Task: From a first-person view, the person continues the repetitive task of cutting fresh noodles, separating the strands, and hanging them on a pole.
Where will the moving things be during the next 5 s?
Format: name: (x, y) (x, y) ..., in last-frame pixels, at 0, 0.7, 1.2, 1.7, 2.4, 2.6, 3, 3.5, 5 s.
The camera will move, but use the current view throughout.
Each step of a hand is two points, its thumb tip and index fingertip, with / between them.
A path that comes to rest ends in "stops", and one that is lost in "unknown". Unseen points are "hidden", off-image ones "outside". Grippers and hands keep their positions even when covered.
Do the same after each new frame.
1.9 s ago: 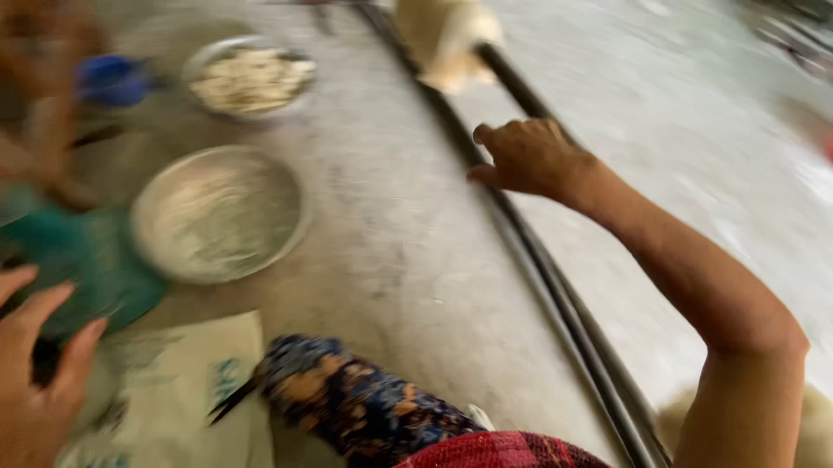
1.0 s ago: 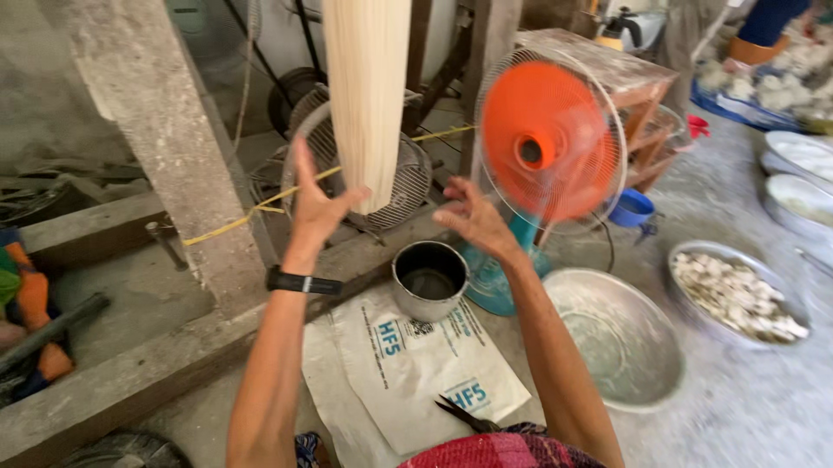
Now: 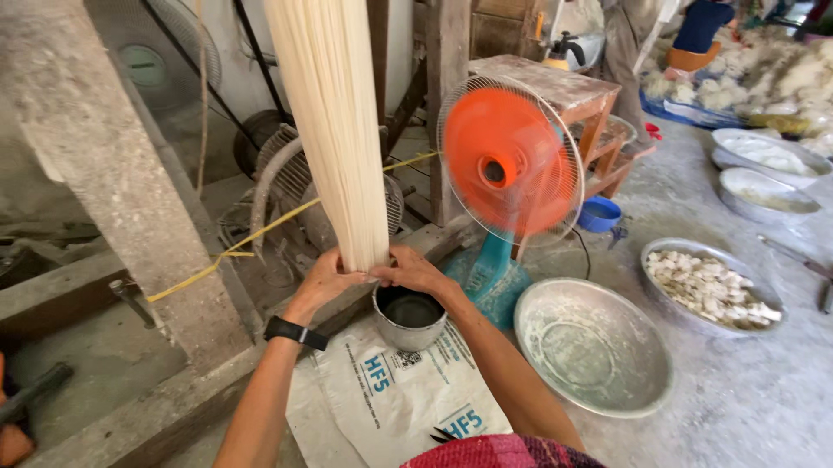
bundle of pale fresh noodles: (336, 137) (348, 142) (353, 152) (353, 159) (356, 164) (355, 167) (357, 169) (355, 172) (359, 181)
left hand: (377, 279)/(371, 248) (380, 278)/(369, 246) (379, 276)/(367, 248) (380, 281)/(370, 252) (382, 284)/(371, 257) (382, 284)/(371, 257) (384, 286)/(374, 260) (387, 287)/(376, 262) (388, 292)/(380, 276)
right hand: (367, 276)/(370, 264) (365, 273)/(368, 273) (370, 274)/(375, 274) (373, 275)/(377, 275) (374, 277)/(378, 281) (375, 279)/(379, 282) (377, 281)/(380, 285) (377, 282)/(382, 289) (376, 299)/(388, 273)

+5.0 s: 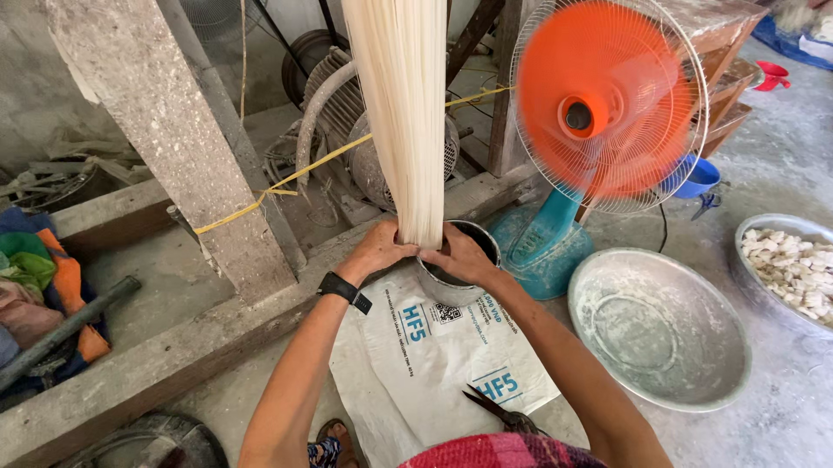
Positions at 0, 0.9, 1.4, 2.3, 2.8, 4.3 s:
bundle of pale fresh noodles: (405, 124) (405, 125) (404, 128) (406, 136) (407, 140) (407, 148)
left hand: (429, 252)/(421, 232) (421, 258)/(415, 235) (422, 259)/(417, 234) (424, 264)/(419, 241) (425, 267)/(419, 248) (426, 277)/(418, 262)
right hand: (415, 258)/(430, 230) (413, 244)/(422, 248) (413, 249)/(423, 250) (415, 250)/(427, 251) (418, 254)/(431, 255) (417, 267)/(436, 265)

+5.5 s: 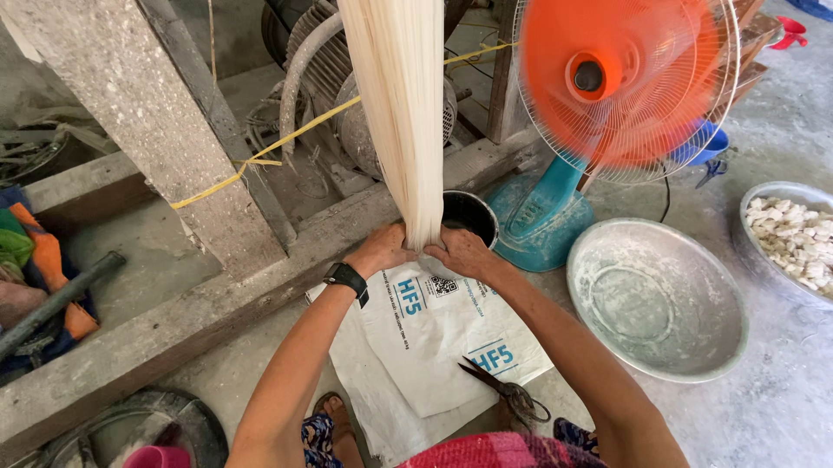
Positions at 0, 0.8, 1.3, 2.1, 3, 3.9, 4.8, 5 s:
bundle of pale fresh noodles: (402, 124) (405, 133) (406, 140) (406, 146) (408, 146) (404, 158) (407, 164) (408, 166)
left hand: (429, 253)/(412, 248) (426, 266)/(412, 256) (426, 268)/(418, 253) (429, 275)/(417, 258) (425, 279)/(418, 260) (425, 286)/(419, 264) (422, 290)/(417, 272) (419, 289)/(415, 272)
right hand: (417, 251)/(433, 246) (422, 259)/(440, 255) (424, 261)/(440, 255) (425, 268)/(443, 262) (423, 274)/(442, 268) (428, 283)/(440, 272) (433, 285)/(445, 277) (435, 289)/(445, 278)

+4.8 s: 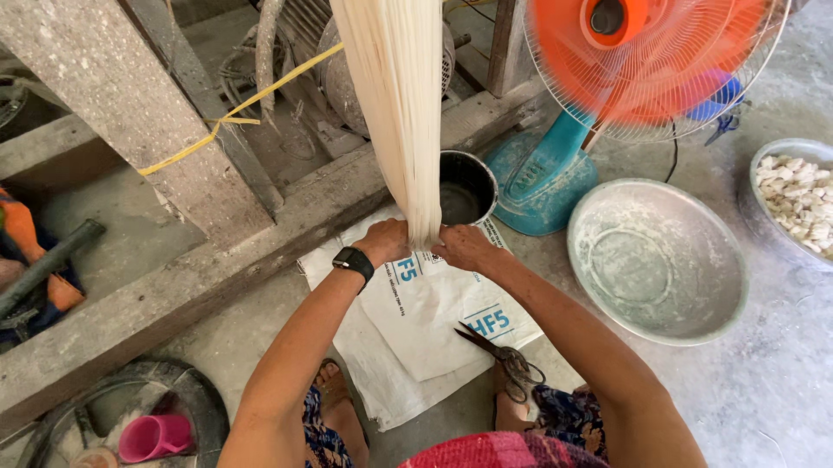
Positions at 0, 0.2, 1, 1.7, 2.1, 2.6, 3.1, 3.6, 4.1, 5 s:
black metal scissors: (498, 352) (498, 352) (498, 352) (498, 352) (498, 352) (496, 352) (500, 355) (520, 361) (506, 207) (433, 178)
bundle of pale fresh noodles: (400, 124) (401, 125) (399, 122) (357, 103) (405, 109) (410, 140) (391, 148) (388, 139) (383, 138) (384, 146)
left hand: (418, 261)/(412, 241) (415, 259)/(410, 241) (408, 254)/(403, 243) (297, 73)/(328, 49) (358, 98)/(443, 110) (438, 178)/(447, 134) (428, 170)/(429, 153) (423, 180)/(423, 170) (421, 191)/(413, 174) (418, 212)/(417, 198)
right hand: (429, 255)/(442, 246) (431, 260)/(442, 247) (441, 276)/(444, 263) (487, 340)/(487, 323) (490, 382)/(492, 356) (501, 383)/(504, 363) (514, 387)/(509, 353) (524, 370)/(522, 383) (537, 272)/(534, 222) (455, 217)/(490, 177)

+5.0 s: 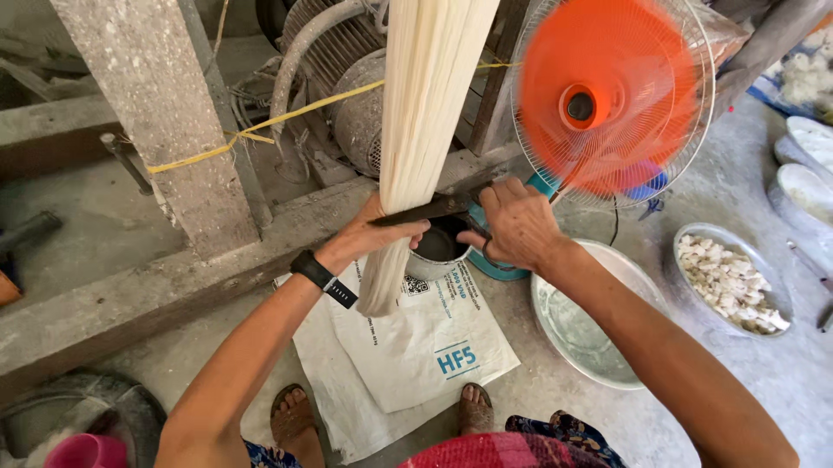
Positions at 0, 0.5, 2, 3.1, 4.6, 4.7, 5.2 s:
black metal scissors: (445, 208) (452, 221) (467, 257) (451, 382) stops
bundle of pale fresh noodles: (410, 175) (415, 197) (402, 291) (560, 347) hidden hidden hidden
left hand: (431, 234)/(432, 222) (433, 250)/(421, 261) (438, 292)/(430, 289) (590, 365)/(590, 351) outside outside outside
right hand: (459, 243)/(491, 214) (471, 250)/(499, 233) (475, 293)/(499, 284) (524, 349)/(532, 338) unknown

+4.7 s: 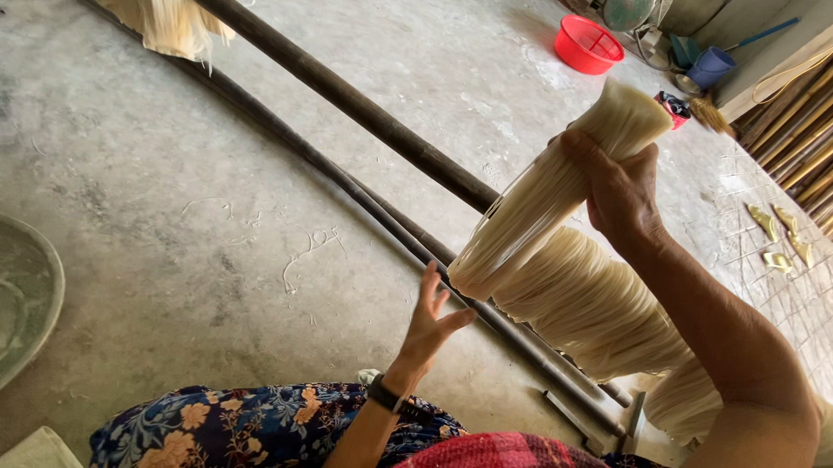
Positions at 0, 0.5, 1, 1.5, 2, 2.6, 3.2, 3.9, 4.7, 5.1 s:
bundle of pale fresh noodles: (552, 190) (536, 211) (512, 239) hidden hidden hidden hidden hidden hidden hidden
left hand: (480, 316)/(433, 270) (485, 291)/(475, 270) (481, 301)/(472, 270) (148, 348)/(119, 305) unknown
right hand: (550, 136)/(577, 133) (568, 114)/(585, 127) (511, 168)/(515, 149) (57, 220)/(24, 179) unknown

